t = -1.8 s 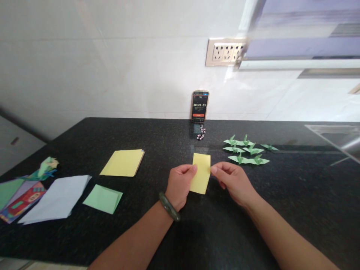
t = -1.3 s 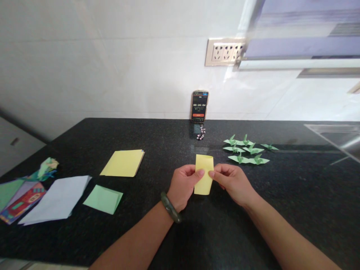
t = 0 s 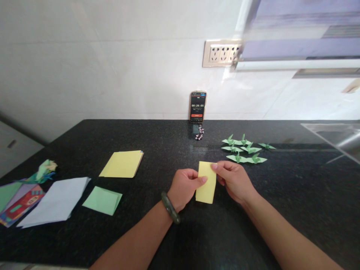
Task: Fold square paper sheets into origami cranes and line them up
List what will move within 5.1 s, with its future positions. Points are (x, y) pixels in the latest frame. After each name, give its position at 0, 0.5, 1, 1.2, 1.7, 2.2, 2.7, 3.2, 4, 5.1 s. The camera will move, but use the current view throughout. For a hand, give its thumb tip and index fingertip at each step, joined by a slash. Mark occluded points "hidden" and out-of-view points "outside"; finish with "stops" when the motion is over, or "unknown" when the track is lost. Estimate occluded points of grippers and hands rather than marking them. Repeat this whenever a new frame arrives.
folded yellow paper sheet: (206, 182) (206, 188) (204, 168) (196, 175) (200, 170) (201, 173) (200, 175) (195, 166) (194, 167) (206, 175)
left hand: (210, 178)/(206, 182) (209, 177)/(207, 184) (199, 166)/(198, 167) (195, 162)/(192, 161) (206, 171)/(206, 170) (197, 164)/(200, 169) (192, 160)/(198, 164) (183, 154)/(196, 160) (203, 170)/(203, 166) (207, 173)/(208, 176)
right hand: (212, 165)/(217, 175) (207, 172)/(209, 175) (216, 164)/(219, 168) (205, 182)/(211, 186) (205, 177)/(209, 181) (204, 180)/(212, 187) (203, 182)/(214, 188) (205, 177)/(213, 184) (205, 174)/(210, 178) (208, 171)/(212, 177)

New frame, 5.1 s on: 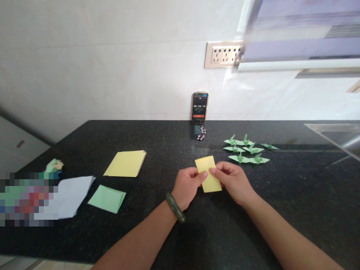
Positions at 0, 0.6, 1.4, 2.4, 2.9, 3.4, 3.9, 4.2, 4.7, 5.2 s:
folded yellow paper sheet: (208, 174) (205, 179) (213, 184) (210, 176) (205, 167) (205, 167) (206, 166) (206, 166) (207, 165) (208, 162)
left hand: (210, 172)/(210, 176) (203, 168)/(201, 172) (213, 177)/(210, 183) (208, 168)/(212, 177) (205, 167)/(207, 170) (199, 163)/(204, 177) (202, 167)/(205, 174) (201, 167)/(205, 172) (200, 166)/(207, 170) (199, 166)/(202, 169)
right hand: (210, 170)/(214, 176) (208, 175)/(214, 182) (214, 165)/(218, 176) (217, 171)/(207, 171) (209, 170)/(215, 179) (210, 168)/(216, 174) (210, 168)/(212, 172) (210, 168)/(209, 170) (209, 169)/(213, 174) (211, 167)/(215, 173)

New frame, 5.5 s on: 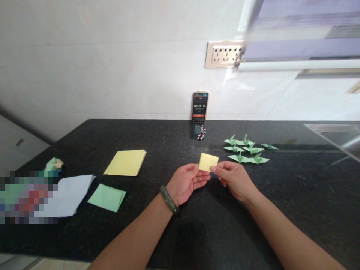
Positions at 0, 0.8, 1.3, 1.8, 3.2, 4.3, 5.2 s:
folded yellow paper sheet: (208, 162) (207, 164) (213, 176) (211, 177) (213, 178) (214, 179) (208, 177)
left hand: (199, 166)/(203, 169) (204, 168)/(204, 172) (205, 178)/(204, 185) (206, 178)/(204, 185) (205, 178)/(204, 186) (208, 179)/(207, 185) (205, 173)/(205, 179)
right hand: (211, 167)/(215, 172) (209, 169)/(216, 174) (208, 179)/(209, 177) (211, 176)/(212, 178) (215, 172)/(214, 175) (215, 172)/(215, 177) (216, 172)/(217, 178)

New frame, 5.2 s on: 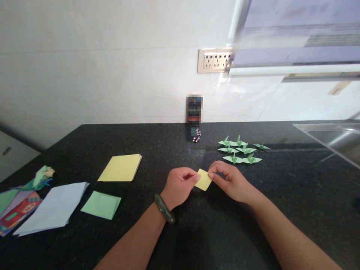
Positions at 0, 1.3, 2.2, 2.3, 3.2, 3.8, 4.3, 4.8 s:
folded yellow paper sheet: (203, 179) (197, 178) (207, 172) (206, 170) (205, 169) (205, 170) (204, 171) (200, 171)
left hand: (200, 175)/(200, 181) (194, 167)/(195, 176) (206, 177)/(203, 185) (201, 172)/(201, 181) (200, 171)/(199, 163) (201, 172)/(200, 163) (199, 171)/(198, 165) (200, 173)/(200, 170)
right hand: (210, 174)/(211, 179) (205, 170)/(208, 178) (211, 164)/(211, 171) (208, 167)/(214, 175) (209, 170)/(213, 176) (208, 170)/(213, 176) (207, 171)/(212, 178) (206, 176)/(202, 161)

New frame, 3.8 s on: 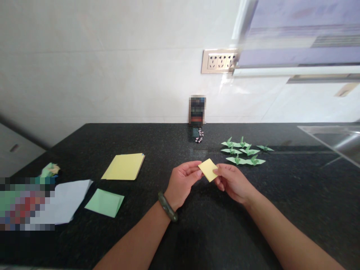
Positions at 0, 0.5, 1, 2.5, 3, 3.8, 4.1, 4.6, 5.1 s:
folded yellow paper sheet: (209, 170) (207, 171) (204, 171) (200, 162) (203, 164) (202, 169) stops
left hand: (204, 172)/(203, 163) (203, 171)/(202, 165) (204, 173)/(203, 170) (199, 166)/(203, 167) (206, 173)/(209, 173) (210, 176)/(211, 182) (210, 177)/(212, 183) (210, 176)/(212, 183) (214, 181)/(213, 183)
right hand: (212, 171)/(217, 176) (211, 172)/(216, 179) (209, 176)/(205, 161) (210, 177)/(204, 176) (212, 167)/(212, 170) (211, 169)/(212, 169) (211, 168)/(213, 168) (212, 169)/(216, 165) (213, 167)/(218, 163)

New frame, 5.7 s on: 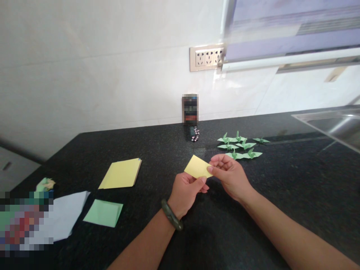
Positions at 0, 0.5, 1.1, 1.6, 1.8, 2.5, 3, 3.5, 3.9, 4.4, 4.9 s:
folded yellow paper sheet: (198, 167) (198, 174) (202, 168) (198, 167) (198, 167) (197, 166) (202, 168) (194, 167) (191, 163) (198, 172) (203, 174)
left hand: (208, 177)/(209, 185) (208, 176)/(207, 174) (211, 177)/(210, 178) (207, 176)/(208, 174) (207, 175)/(208, 177) (204, 173)/(204, 177) (207, 176)/(208, 181) (199, 169)/(200, 168) (203, 175)/(208, 171) (206, 174)/(212, 176) (201, 171)/(200, 172)
right hand: (208, 167)/(212, 161) (206, 171)/(209, 162) (211, 166)/(214, 159) (206, 175)/(206, 165) (204, 176)/(206, 175) (228, 149)/(226, 156) (209, 166)/(211, 173) (208, 179)/(202, 180) (206, 180)/(197, 172) (206, 168)/(207, 173) (206, 170)/(207, 173)

